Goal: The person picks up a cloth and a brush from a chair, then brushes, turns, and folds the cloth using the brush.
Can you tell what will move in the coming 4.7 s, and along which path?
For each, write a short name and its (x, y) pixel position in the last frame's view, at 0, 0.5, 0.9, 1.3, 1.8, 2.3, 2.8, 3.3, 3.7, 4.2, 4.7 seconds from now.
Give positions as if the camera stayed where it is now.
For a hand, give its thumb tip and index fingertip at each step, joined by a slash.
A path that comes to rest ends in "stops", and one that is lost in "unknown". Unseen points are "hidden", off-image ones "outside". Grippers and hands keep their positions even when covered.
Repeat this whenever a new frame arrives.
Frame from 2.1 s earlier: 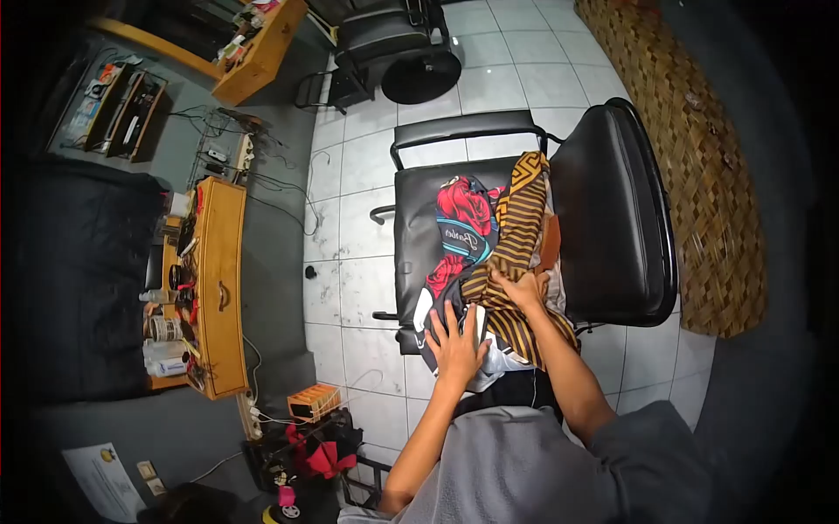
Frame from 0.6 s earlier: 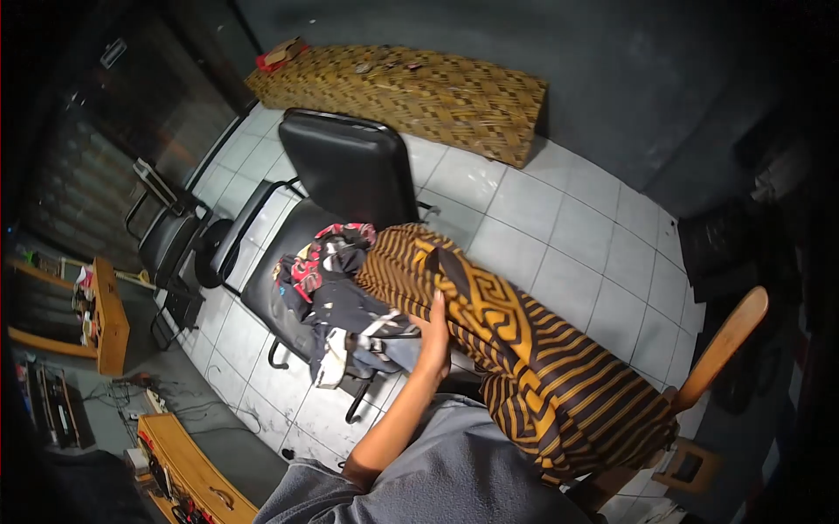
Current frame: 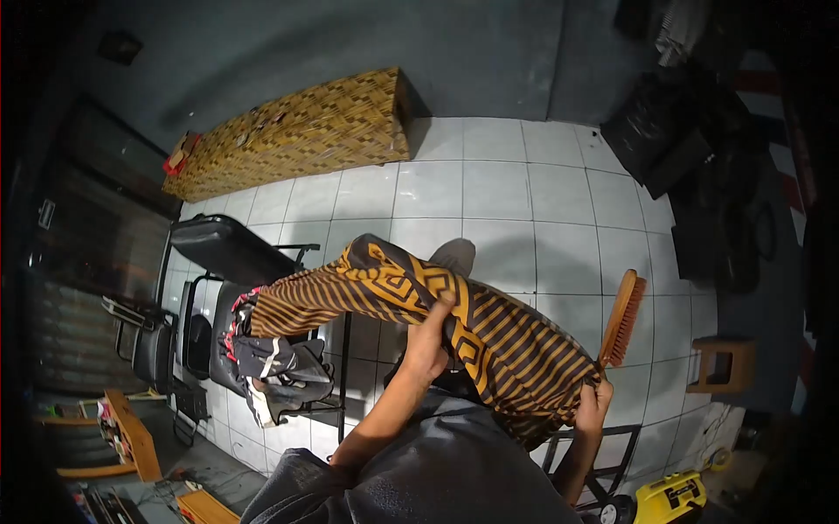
black and gold striped barber cape: (439, 314) (471, 284) (492, 254) (585, 228) (633, 203) (631, 204) (644, 208) (641, 198) (592, 244) (663, 140) (617, 208)
wooden hand brush: (620, 324) (632, 307) (614, 235) (686, 257) (713, 233) (650, 202) (688, 223) (705, 199) (740, 188) (781, 175) (634, 237)
left hand: (448, 296)/(451, 287) (567, 322)/(566, 326) (583, 296)/(587, 288) (553, 198)/(555, 204) (532, 162)/(533, 169) (645, 233)/(640, 233) (651, 220)/(648, 223) (595, 171)/(614, 158) (524, 230)/(543, 217) (586, 71)/(591, 63) (597, 229)/(603, 218)
right hand: (585, 378)/(577, 375) (600, 337)/(601, 326) (614, 300)/(603, 301) (646, 268)/(642, 272) (711, 243)/(705, 237) (644, 250)/(641, 231) (650, 238)/(653, 222) (675, 229)/(682, 236) (629, 333)/(628, 324) (742, 191)/(750, 170) (622, 265)/(622, 268)

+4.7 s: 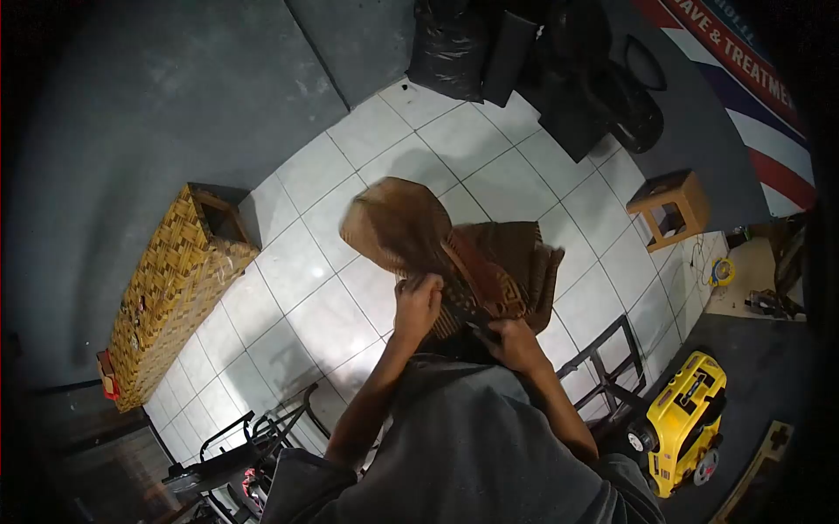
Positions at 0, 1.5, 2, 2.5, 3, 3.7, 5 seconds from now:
black and gold striped barber cape: (446, 255) (442, 255) (459, 270) (448, 280) (427, 257) (444, 290) (447, 286)
wooden hand brush: (485, 282) (678, 225) (551, 261) (584, 230) (640, 172) (536, 294) (457, 288)
left hand: (438, 294)/(436, 280) (328, 250)/(302, 227) (362, 311)/(356, 298) (376, 356)/(377, 350) (303, 255)/(284, 208) (369, 342)/(366, 327) (416, 284)/(418, 273)
right hand: (482, 337)/(486, 330) (603, 231)/(607, 201) (542, 300)/(537, 292) (540, 331)/(536, 324) (586, 232)/(580, 210) (527, 336)/(525, 328) (474, 335)/(479, 302)

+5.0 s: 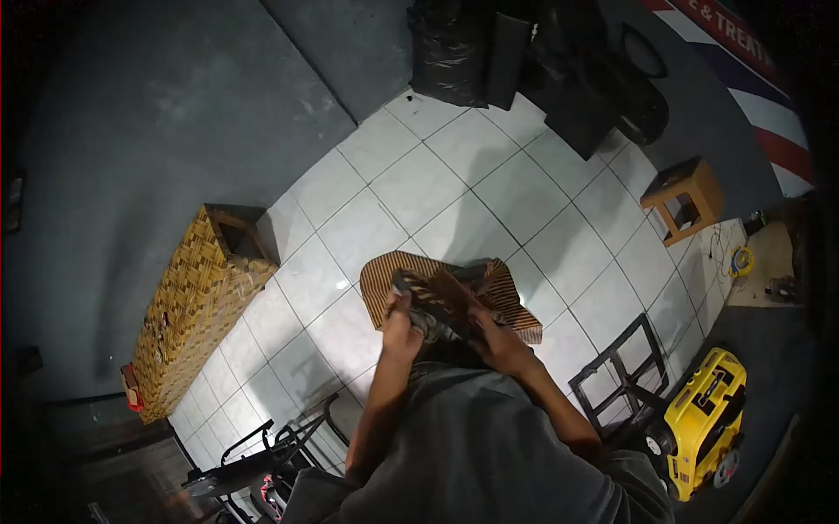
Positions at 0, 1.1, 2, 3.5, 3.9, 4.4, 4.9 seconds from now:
black and gold striped barber cape: (443, 295) (382, 277) (392, 297) (336, 321) (348, 321) (332, 341) (311, 364)
wooden hand brush: (454, 296) (512, 305) (503, 299) hidden (395, 235) (482, 298) (390, 321)
left hand: (413, 293)/(414, 283) (327, 246)/(316, 220) (296, 289)/(301, 276) (210, 318)/(206, 319) (244, 323)/(272, 333) (200, 356)/(217, 371) (188, 375)/(208, 394)
right hand: (472, 342)/(476, 309) (519, 324)/(519, 332) (518, 316)/(525, 325) (509, 325)/(514, 323) (444, 284)/(444, 311) (495, 307)/(505, 314) (436, 331)/(441, 328)

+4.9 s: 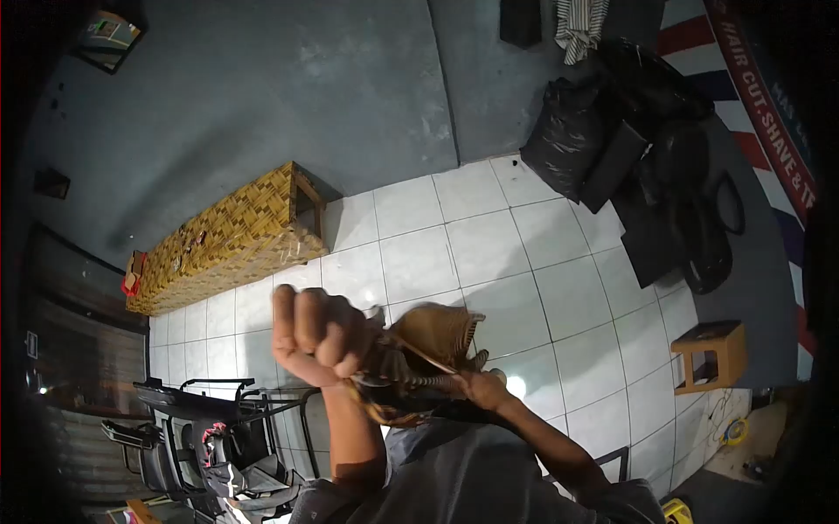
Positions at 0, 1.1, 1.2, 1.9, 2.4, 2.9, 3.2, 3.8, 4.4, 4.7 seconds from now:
black and gold striped barber cape: (413, 364) (393, 338) (409, 330) (435, 330) (404, 309) (474, 337) (476, 345) (478, 331) (467, 340) (455, 375)
wooden hand brush: (426, 354) (516, 354) (518, 302) (512, 322) (514, 313) (517, 300) (559, 311) (574, 257) (515, 374) (526, 367)
left hand: (285, 320)/(289, 344) (292, 268)/(300, 277) (343, 271)/(347, 272) (409, 255)/(405, 241) (332, 240)/(329, 214) (487, 387)/(481, 339) (423, 379)/(420, 359) (405, 296)/(401, 279) (411, 384)/(407, 373) (395, 382)/(393, 382)
right hand: (462, 381)/(465, 380) (528, 382)/(531, 382) (529, 348)/(521, 361) (524, 358)/(520, 374) (494, 390)/(502, 389) (492, 350)/(487, 343) (546, 358)/(550, 356) (575, 330)/(584, 314) (528, 404)/(532, 397) (544, 409)/(537, 403)

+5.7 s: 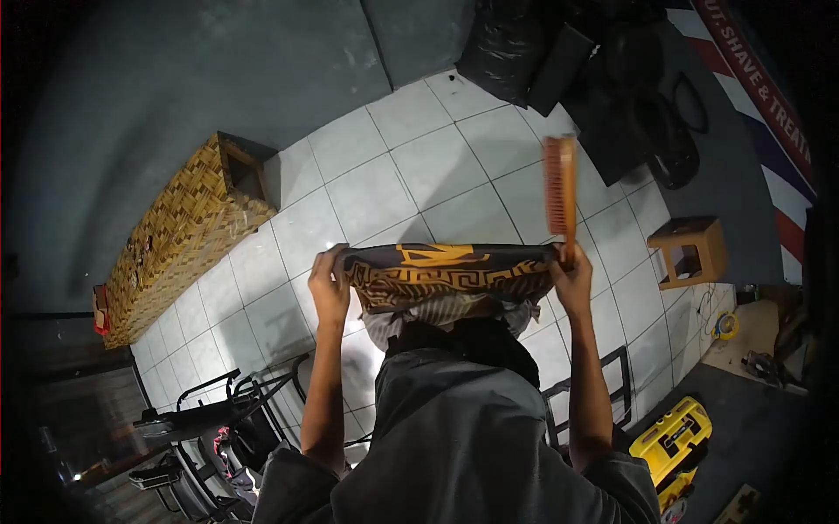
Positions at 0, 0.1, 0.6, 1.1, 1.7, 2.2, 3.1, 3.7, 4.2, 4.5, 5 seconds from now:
black and gold striped barber cape: (448, 279) (447, 276) (462, 269) (468, 228) (496, 190) (507, 201) (618, 236) (608, 216) (563, 200) (546, 222) (530, 254)
wooden hand brush: (561, 196) (599, 208) (425, 238) (567, 188) (524, 296) (474, 244) (514, 230) (547, 219) (537, 288) (545, 210) (535, 288)
left hand: (341, 263)/(344, 249) (341, 261)/(344, 248) (448, 287)/(454, 279) (471, 211)/(476, 211) (423, 167)/(430, 140) (465, 168)/(479, 140) (598, 213)/(599, 202) (583, 189)/(578, 163) (527, 146)/(545, 132) (555, 174)/(570, 172) (535, 244)/(545, 185)
right hand: (552, 261)/(556, 258) (557, 259)/(563, 260) (455, 306)/(469, 306) (557, 259)/(534, 278) (523, 316)/(519, 327) (495, 287)/(498, 276) (516, 321)/(520, 317) (550, 278)/(538, 267) (527, 296)/(528, 296) (532, 256)/(527, 248) (536, 294)/(530, 292)

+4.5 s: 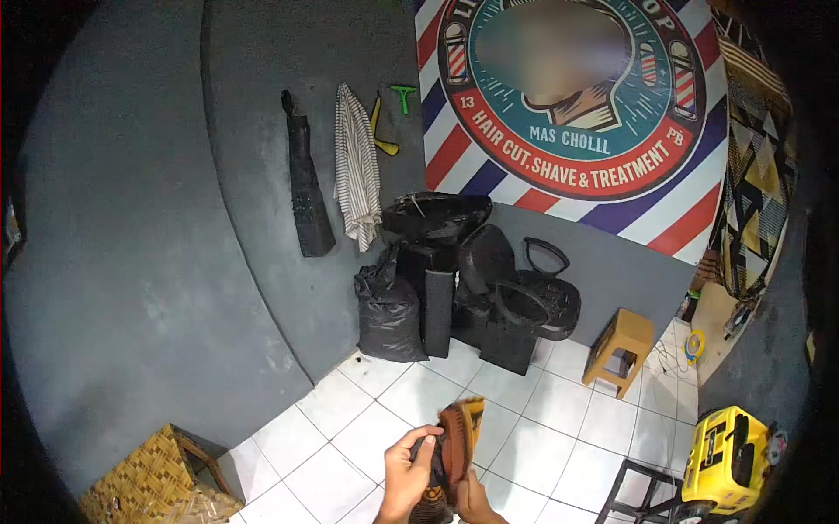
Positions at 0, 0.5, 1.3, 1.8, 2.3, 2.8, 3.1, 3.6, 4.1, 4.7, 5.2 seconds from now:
black and gold striped barber cape: (439, 465) (443, 484) (421, 482) (384, 467) (401, 479) (435, 496) (454, 506) (401, 519) (411, 505) (403, 495) (398, 520)
wooden hand brush: (455, 448) (492, 494) (474, 484) (441, 471) (387, 444) (492, 508) (410, 491) (496, 503) (422, 522) (399, 470) (472, 504)
left hand: (431, 439)/(440, 432) (443, 478)/(432, 444) (398, 442)/(400, 443) (304, 412)/(328, 417) (330, 432)/(355, 456) (342, 455)/(367, 487) (372, 468)/(385, 496) (252, 444)/(282, 483) (280, 434)/(318, 478) (288, 463)/(334, 470) (269, 515)/(289, 522)
right hand: (461, 480)/(458, 477) (495, 497)/(490, 498) (488, 505)/(487, 510) outside (438, 494)/(436, 493) (498, 523)/(504, 522) (473, 503)/(461, 515) (500, 517)/(508, 516) outside (450, 503)/(441, 503) (481, 509)/(487, 514)

